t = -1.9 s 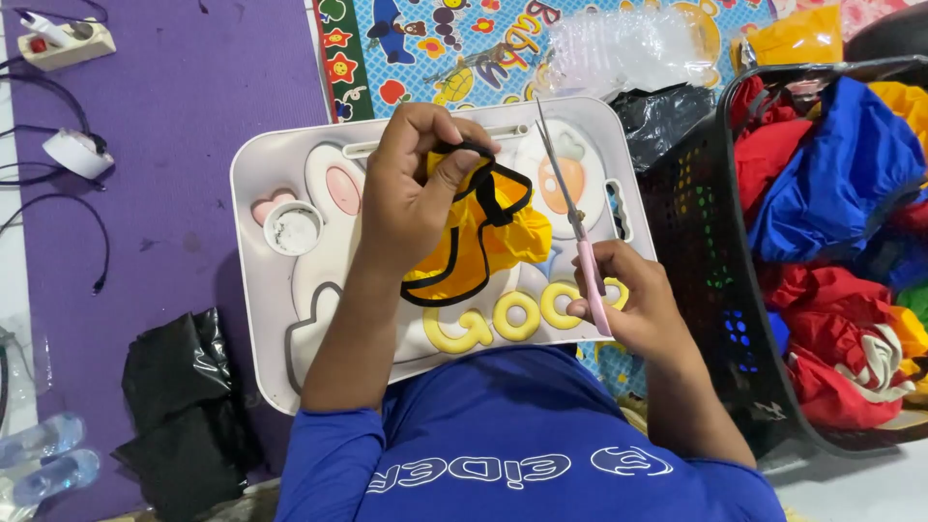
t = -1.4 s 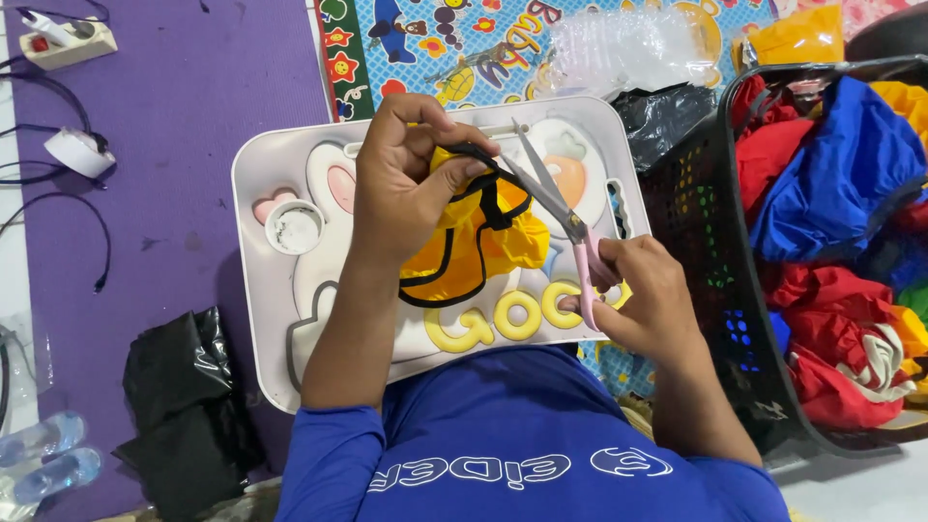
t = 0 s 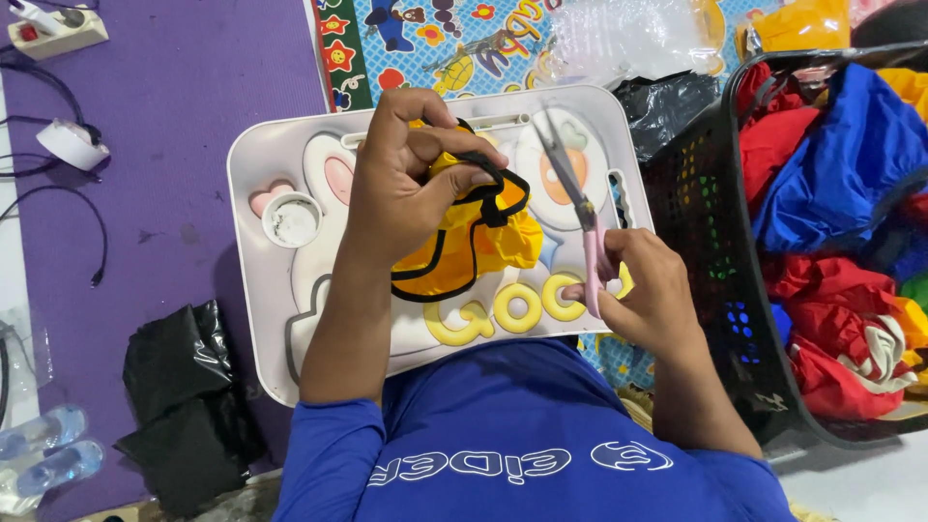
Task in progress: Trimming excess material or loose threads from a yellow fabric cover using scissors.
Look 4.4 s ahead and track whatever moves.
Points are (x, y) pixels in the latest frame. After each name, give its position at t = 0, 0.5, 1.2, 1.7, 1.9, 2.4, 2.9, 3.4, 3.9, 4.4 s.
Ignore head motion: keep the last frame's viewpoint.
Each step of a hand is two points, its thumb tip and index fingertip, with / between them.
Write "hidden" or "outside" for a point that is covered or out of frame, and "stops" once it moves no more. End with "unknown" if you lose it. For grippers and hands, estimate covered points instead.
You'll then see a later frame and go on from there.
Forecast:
pink-handled scissors: (586, 215) (560, 234) (560, 230) (564, 227) (565, 227) (567, 220) (561, 224) (600, 216) (560, 227) (559, 226)
left hand: (481, 174)/(441, 128) (483, 162)/(479, 149) (480, 171)/(472, 154) (484, 172)/(469, 152) (483, 172)/(467, 151) (483, 174)/(471, 149) (483, 175)/(466, 146) (487, 176)/(461, 141) stops
right hand: (560, 294)/(599, 258) (552, 309)/(579, 270) (584, 293)/(584, 267) (589, 277)/(596, 267) (590, 277)/(596, 267) (597, 270)/(601, 257) (588, 274)/(595, 266) (583, 286)/(609, 253) (586, 284)/(591, 263) (592, 280)/(592, 264)

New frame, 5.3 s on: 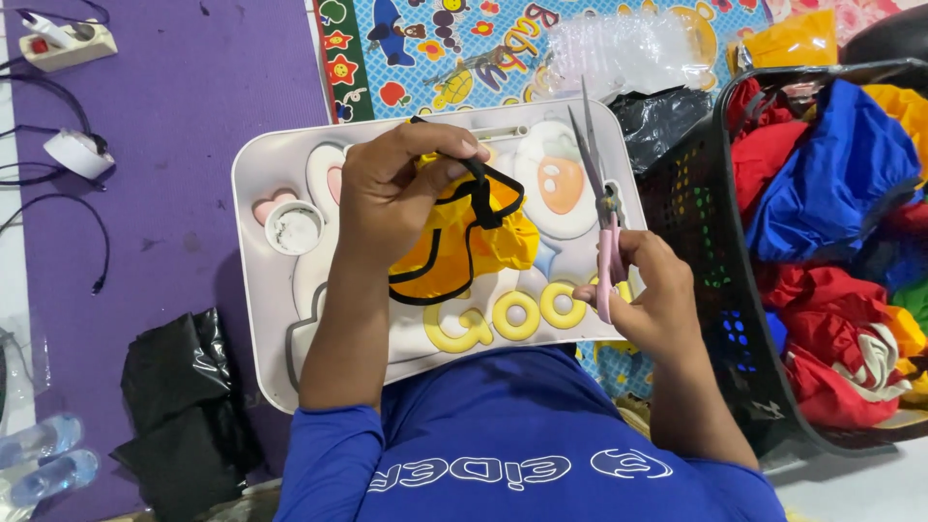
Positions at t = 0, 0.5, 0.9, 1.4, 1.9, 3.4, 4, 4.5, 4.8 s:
pink-handled scissors: (608, 207) (593, 213) (588, 215) (577, 218) (581, 212) (567, 224) (563, 229) (570, 222) (587, 211)
left hand: (470, 160)/(477, 151) (472, 169)/(468, 126) (467, 167)/(452, 124) (470, 158)/(469, 124) (462, 149)/(479, 122) (476, 158)/(459, 151) (475, 163)/(463, 157) (480, 166)/(466, 160) (467, 155)/(458, 140)
right hand: (575, 288)/(603, 248) (569, 288)/(593, 247) (560, 301)/(588, 257) (558, 295)/(593, 249) (570, 277)/(591, 247) (584, 276)/(587, 263) (592, 280)/(589, 263) (585, 282)/(586, 259) (579, 282)/(590, 254)

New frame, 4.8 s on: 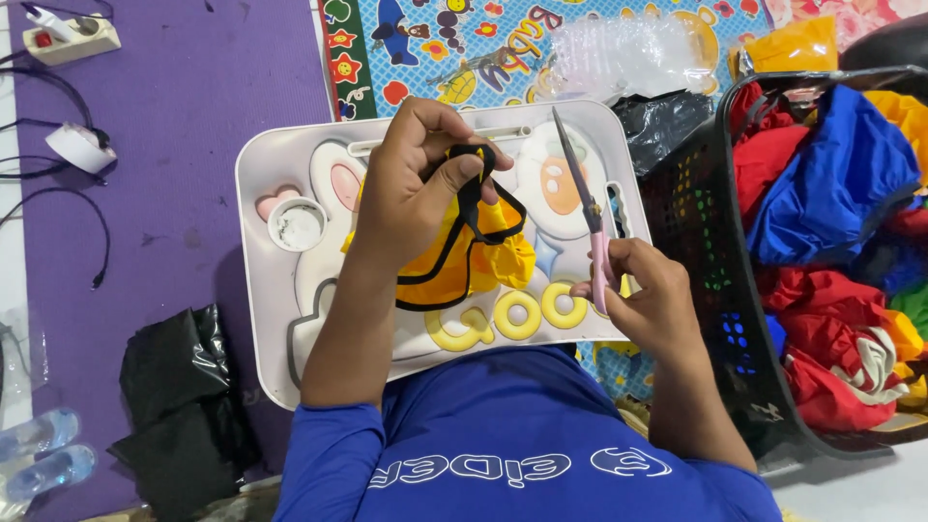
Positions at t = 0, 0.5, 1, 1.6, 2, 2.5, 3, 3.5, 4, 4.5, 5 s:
yellow fabric cover with black trim: (463, 241) (463, 243) (460, 247) (459, 248) (457, 243) (460, 239) (471, 231) (469, 229) (475, 247) (477, 259) (481, 254)
pink-handled scissors: (592, 213) (575, 230) (561, 239) (561, 241) (606, 199) (575, 222) (564, 212) (561, 211) (560, 199) stops
left hand: (477, 153)/(468, 139) (464, 150)/(463, 139) (479, 173)/(478, 160) (478, 178)/(476, 162) (485, 183)/(475, 161) (497, 178)/(488, 152) (481, 169)/(483, 131) (479, 170)/(469, 125) (496, 196)/(492, 139) (504, 203)/(504, 147) (516, 200)/(510, 125)
right hand: (582, 283)/(594, 256) (571, 300)/(588, 263) (573, 303)/(580, 269) (590, 296)/(581, 274) (602, 270)/(609, 246) (599, 269)/(606, 261) (588, 264)/(594, 256) (576, 259)/(587, 257) (561, 199)/(565, 174) (530, 178)/(534, 177) (531, 176)/(536, 177)

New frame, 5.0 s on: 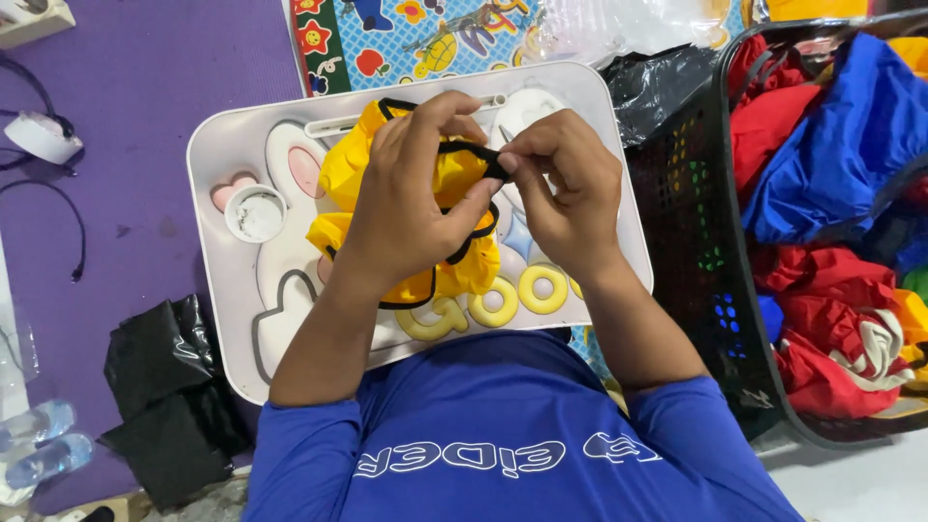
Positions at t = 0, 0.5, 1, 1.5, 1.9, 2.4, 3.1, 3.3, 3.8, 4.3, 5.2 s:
yellow fabric cover with black trim: (452, 249) (449, 231) (450, 231) (434, 220) (423, 226) (421, 223) (418, 224) (421, 223) (423, 225) stops
pink-handled scissors: (506, 133) (526, 157) (540, 175) (551, 188) (554, 188) (560, 173) (540, 202) (531, 212) (518, 197) (513, 190) (512, 191)
left hand: (491, 188)/(476, 104) (480, 153)/(496, 144) (487, 160)/(486, 158) (440, 128)/(429, 122) (429, 128)/(432, 118) (422, 122)/(434, 115) (408, 115)/(433, 118) (409, 118)/(434, 120) (422, 119)/(448, 114) (425, 121)/(447, 116) (431, 123)/(451, 117)
right hand: (507, 160)/(511, 161) (520, 139)/(517, 145) (518, 145)/(513, 132) (561, 201)/(578, 193) (568, 242)/(592, 231) (574, 245)/(567, 229) (529, 295)/(548, 246) (512, 291)/(545, 242) (519, 261)/(537, 223) (512, 253)/(529, 220) (494, 261)/(530, 225)

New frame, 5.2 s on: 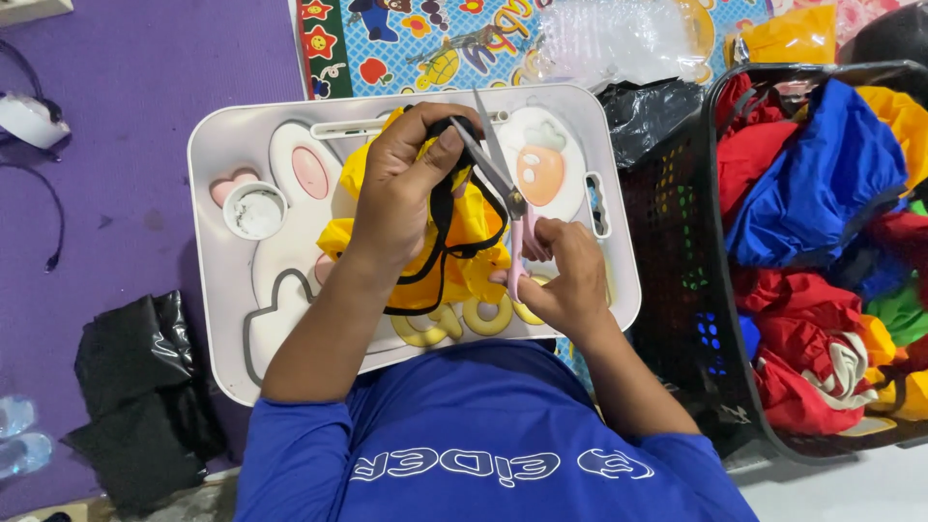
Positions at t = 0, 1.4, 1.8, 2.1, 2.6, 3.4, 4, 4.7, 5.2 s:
pink-handled scissors: (515, 202) (523, 213) (516, 204) (515, 200) (513, 197) (521, 196) (545, 186) (535, 198) (542, 197)
right hand: (493, 268)/(530, 235) (491, 280)/(531, 246) (499, 261)/(527, 238) (502, 259)/(524, 234) (515, 260)/(520, 237) (517, 258)/(530, 235) (515, 253)/(547, 226) (544, 258)/(556, 235) (552, 249)/(556, 235)

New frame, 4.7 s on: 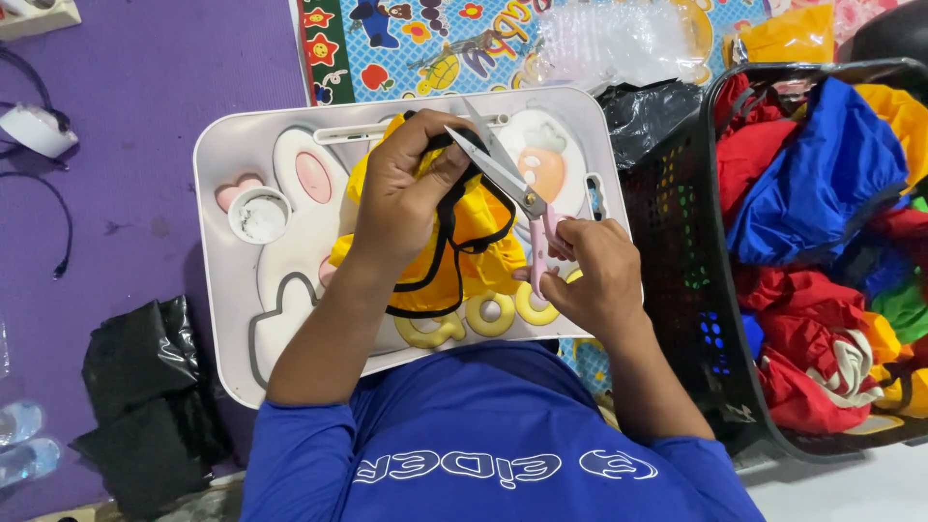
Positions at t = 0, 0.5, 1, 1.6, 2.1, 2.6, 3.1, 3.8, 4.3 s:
yellow fabric cover with black trim: (448, 229) (452, 228) (425, 224) (419, 226) (429, 227) (428, 230) (431, 224) (431, 229) (438, 232)
pink-handled scissors: (532, 202) (538, 201) (566, 202) (562, 220) (563, 219) (563, 218) (563, 217) (580, 196) (553, 208)
left hand: (460, 147)/(474, 140) (462, 146)/(473, 147) (427, 133)/(440, 119) (424, 137)/(430, 122) (429, 140)/(425, 123) (439, 151)/(432, 133) (443, 137)/(434, 114) (449, 146)/(444, 129) (460, 150)/(467, 142)
right hand: (541, 261)/(553, 237) (549, 252)/(553, 237) (577, 257)/(598, 242) (585, 280)/(596, 267) (581, 281)/(596, 274) (580, 271)/(599, 270) (585, 270)/(593, 265) (568, 259)/(582, 230) (564, 263)/(572, 235)

